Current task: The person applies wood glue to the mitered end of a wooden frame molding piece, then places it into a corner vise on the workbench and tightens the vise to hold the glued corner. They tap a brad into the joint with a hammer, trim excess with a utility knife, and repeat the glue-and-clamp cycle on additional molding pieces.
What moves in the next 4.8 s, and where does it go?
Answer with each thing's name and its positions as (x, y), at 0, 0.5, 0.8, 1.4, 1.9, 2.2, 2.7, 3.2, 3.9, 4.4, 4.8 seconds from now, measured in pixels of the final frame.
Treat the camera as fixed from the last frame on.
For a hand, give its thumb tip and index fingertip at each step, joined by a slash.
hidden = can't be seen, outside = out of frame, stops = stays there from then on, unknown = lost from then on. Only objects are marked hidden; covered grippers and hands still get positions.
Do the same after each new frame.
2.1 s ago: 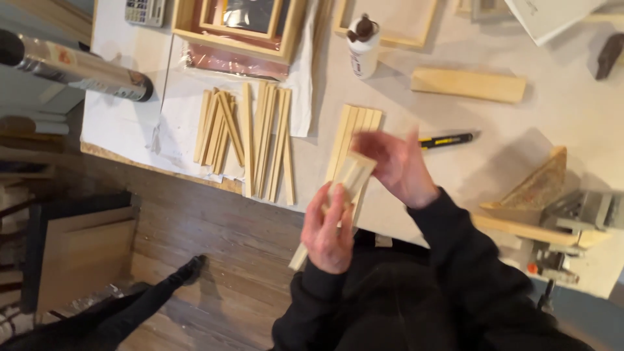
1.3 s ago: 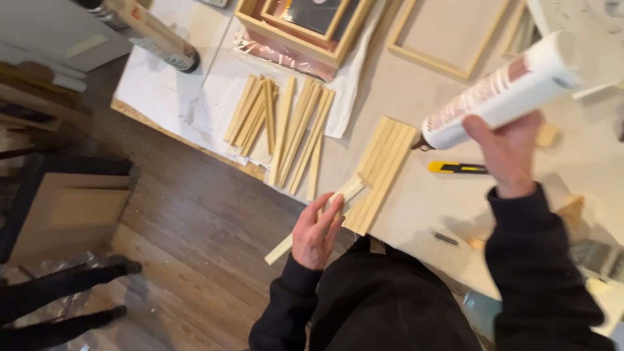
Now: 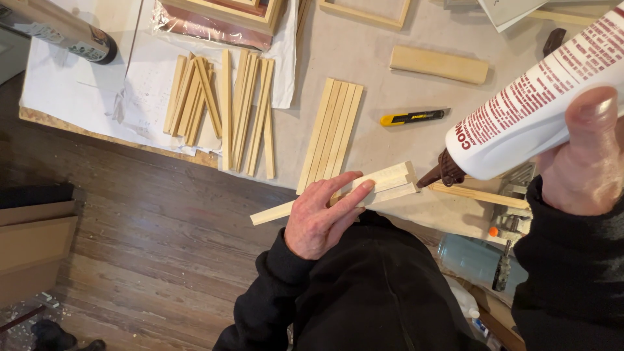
white glue bottle: (536, 107) (535, 108) (535, 106) (532, 101) (455, 17) (380, 23) (360, 11) (346, 6) stops
long wooden molding strip: (334, 203) (334, 202) (333, 201) (334, 201) (311, 215) (283, 231) (272, 231) (326, 205) (481, 273) (525, 307) (528, 301)
short wooden molding strip: (367, 185) (367, 184) (367, 182) (371, 185) (343, 194) (309, 206) (295, 204) (366, 192) (524, 268) (568, 302) (570, 296)
left hand: (359, 211)/(369, 180) (360, 209)/(370, 178) (359, 209)/(371, 177) (358, 211)/(374, 180) (337, 220)/(345, 189) (309, 233)/(309, 202) (294, 231)/(291, 198) (346, 218)/(366, 187) (490, 290)/(531, 267) (535, 322)/(577, 303) (535, 316)/(583, 297)
right hand: (594, 110)/(565, 64) (571, 109)/(571, 67) (568, 110)/(568, 67) (571, 102)/(572, 57) (431, 42)/outside (365, 44)/(351, 23) (348, 47)/(345, 43) (445, 201)/(420, 179) (623, 320)/(598, 296) outside/(610, 287) outside

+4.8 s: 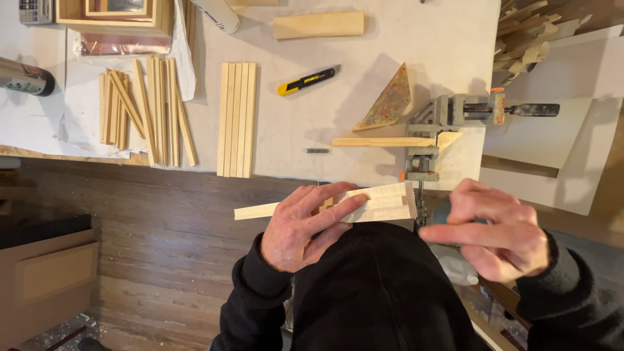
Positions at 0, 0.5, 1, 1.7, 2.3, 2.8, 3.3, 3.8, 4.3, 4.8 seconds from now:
long wooden molding strip: (325, 212) (320, 205) (329, 205) (350, 200) (317, 207) (339, 198) (437, 166) (465, 132) (450, 73) (451, 77)
short wooden molding strip: (364, 199) (371, 182) (386, 183) (415, 184) (385, 196) (402, 202) (536, 165) (508, 149) (417, 126) (425, 121)
rusty triangular metal plate: (389, 104) (389, 104) (389, 104) (389, 104) (389, 104) (389, 104) (389, 104) (389, 104) (389, 104) (404, 101)
left hand: (346, 227)/(363, 194) (350, 215)/(367, 182) (359, 217)/(378, 181) (380, 217)/(398, 185) (353, 219)/(369, 193) (383, 213)/(405, 193) (503, 185)/(532, 169) (485, 176)/(516, 157) (419, 139)/(417, 134) (388, 105)/(387, 89)
right hand: (467, 237)/(433, 229) (432, 225)/(407, 199) (447, 235)/(424, 197) (493, 254)/(455, 213) (489, 207)/(466, 192) (491, 225)/(489, 226) (580, 111)/(567, 143) (486, 115)/(472, 94) (462, 58)/(467, 42) (459, 65)/(470, 48)

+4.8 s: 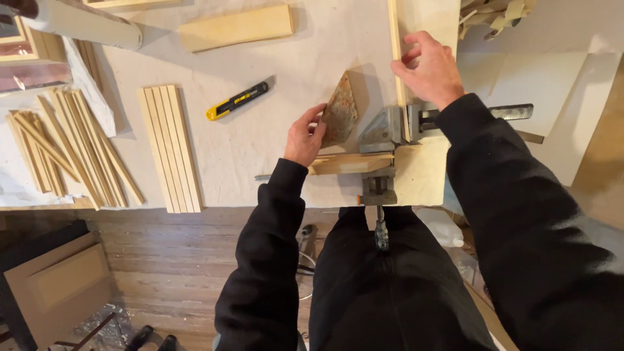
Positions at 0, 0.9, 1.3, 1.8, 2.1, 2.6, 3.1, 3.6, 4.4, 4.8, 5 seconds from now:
long wooden molding strip: (399, 63) (398, 62) (397, 57) (398, 57) (383, 65) stops
short wooden molding strip: (349, 166) (349, 166) (349, 166) (349, 166) (346, 164) (326, 169) (327, 167) (329, 164) (345, 162) stops
rusty triangular metal plate: (339, 114) (383, 118) (386, 117) (387, 119) (383, 129) (365, 130) (359, 129) (356, 123) (364, 121) stops
black vise screw handle: (381, 235) (381, 235) (381, 235) (381, 235) (381, 235) (381, 235) (381, 235) (381, 235) (368, 238) stops
left hand: (321, 121)/(319, 101) (364, 127)/(369, 104) (365, 129)/(371, 106) (367, 132)/(371, 109) (341, 174)/(335, 143) (296, 179)/(308, 158) (324, 180)/(345, 163) (344, 172)/(362, 162) stops
right hand: (395, 64)/(407, 39) (404, 69)/(407, 49) (405, 68)/(406, 47) (405, 67)/(407, 49) (397, 108)/(394, 87) (373, 140)/(368, 124) (368, 140)/(363, 123) (365, 138)/(361, 124) (367, 246)/(377, 236) (376, 240)/(359, 239) (376, 237)/(352, 245)

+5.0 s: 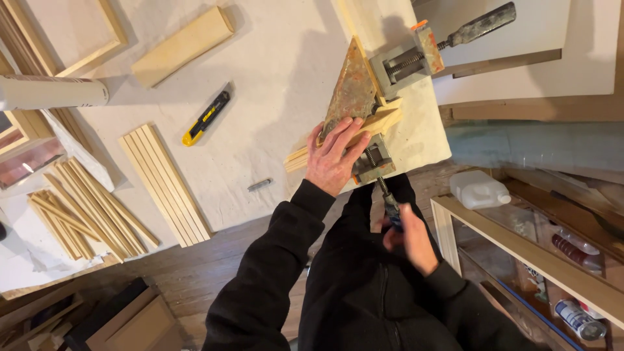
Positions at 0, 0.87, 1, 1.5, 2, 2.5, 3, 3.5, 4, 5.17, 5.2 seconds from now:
long wooden molding strip: (352, 29) (352, 29) (352, 29) (355, 18) (356, 14) (349, 10) stops
rusty triangular metal plate: (352, 92) (355, 91) (353, 93) (360, 83) (361, 83) (359, 79) (360, 81) (359, 82) (357, 85) (354, 69) (354, 67)
black vise screw handle: (394, 213) (394, 215) (399, 200) stops
black vise screw handle: (484, 24) (484, 24) (484, 24) (484, 24) (483, 28) (483, 32) (481, 31) (480, 40) (469, 41) (475, 4) (475, 4)
left hand: (351, 151)/(366, 135) (355, 149)/(366, 133) (369, 142)/(371, 131) (386, 136)/(386, 97) (389, 132)/(387, 96) (387, 130)/(385, 96) (386, 132)/(385, 98) (385, 133)/(384, 98) (383, 136)/(382, 102) (377, 124)/(380, 94) (376, 125)/(380, 94)
right hand: (406, 208)/(385, 224) (402, 208)/(388, 230) (412, 184)/(410, 189) (355, 21)/outside (359, 27)/outside (491, 46)/(477, 26) (492, 42)/(479, 21) (479, 24)/(493, 51) (458, 55)/(473, 53) (383, 195)/(412, 173) (381, 191)/(418, 162)

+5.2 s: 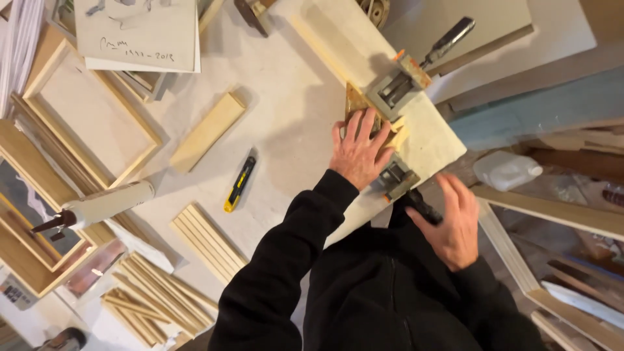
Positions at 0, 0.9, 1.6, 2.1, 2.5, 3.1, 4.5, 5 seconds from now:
short wooden molding strip: (369, 166) (359, 183) (357, 186) (357, 187) (357, 186) (373, 172) (360, 182) (366, 182)
rusty triangular metal plate: (358, 107) (361, 132) (361, 132) (361, 132) (361, 132) (365, 125) (360, 118) (362, 115)
left hand: (390, 151)/(386, 124) (334, 194)/(338, 183) (336, 191)/(339, 179) (337, 192)/(340, 179) (338, 190)/(340, 179) (376, 173)/(389, 151) (393, 167)/(392, 142) (395, 171)/(402, 140)
right hand: (410, 210)/(438, 175) (382, 186)/(393, 146) (385, 188)/(392, 147) (399, 151)/(415, 134) (397, 134)/(406, 132) (399, 133)/(406, 132) (401, 137)/(407, 135) (456, 190)/(461, 188)

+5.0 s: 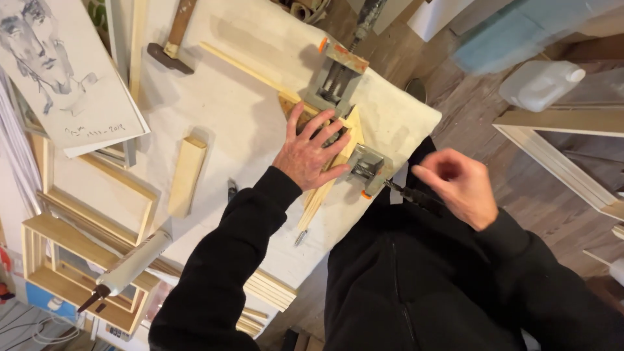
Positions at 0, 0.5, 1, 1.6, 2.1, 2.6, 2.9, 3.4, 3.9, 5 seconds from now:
short wooden molding strip: (325, 183) (328, 184) (327, 185) (326, 188) (327, 171) (310, 180) (300, 185) stops
rusty triangular metal plate: (302, 117) (305, 120) (303, 122) (299, 124) (298, 118) (289, 133) stops
small strip of metal brads: (300, 237) (300, 237) (300, 237) (300, 237) (300, 237) (300, 237) (300, 237) (276, 212) (314, 269) (324, 275)
black vise screw handle: (421, 199) (424, 201) (420, 201) (416, 195) (399, 198) (375, 211) stops
left hand: (348, 168)/(346, 135) (350, 168)/(348, 136) (350, 169)/(346, 138) (347, 169)/(344, 139) (359, 154)/(351, 135) (309, 124)/(297, 112) (283, 237)/(292, 238) (283, 210)/(277, 205) (319, 271)/(315, 259) (329, 279)/(324, 266)
right hand: (416, 175)/(423, 169) (423, 210)/(429, 193) (410, 206)/(416, 188) (411, 205)/(427, 208) (392, 212)/(405, 196) (410, 205)/(414, 184) (397, 185)/(396, 174) (374, 237)/(390, 236) (361, 261)/(356, 264) (362, 280)/(359, 279)

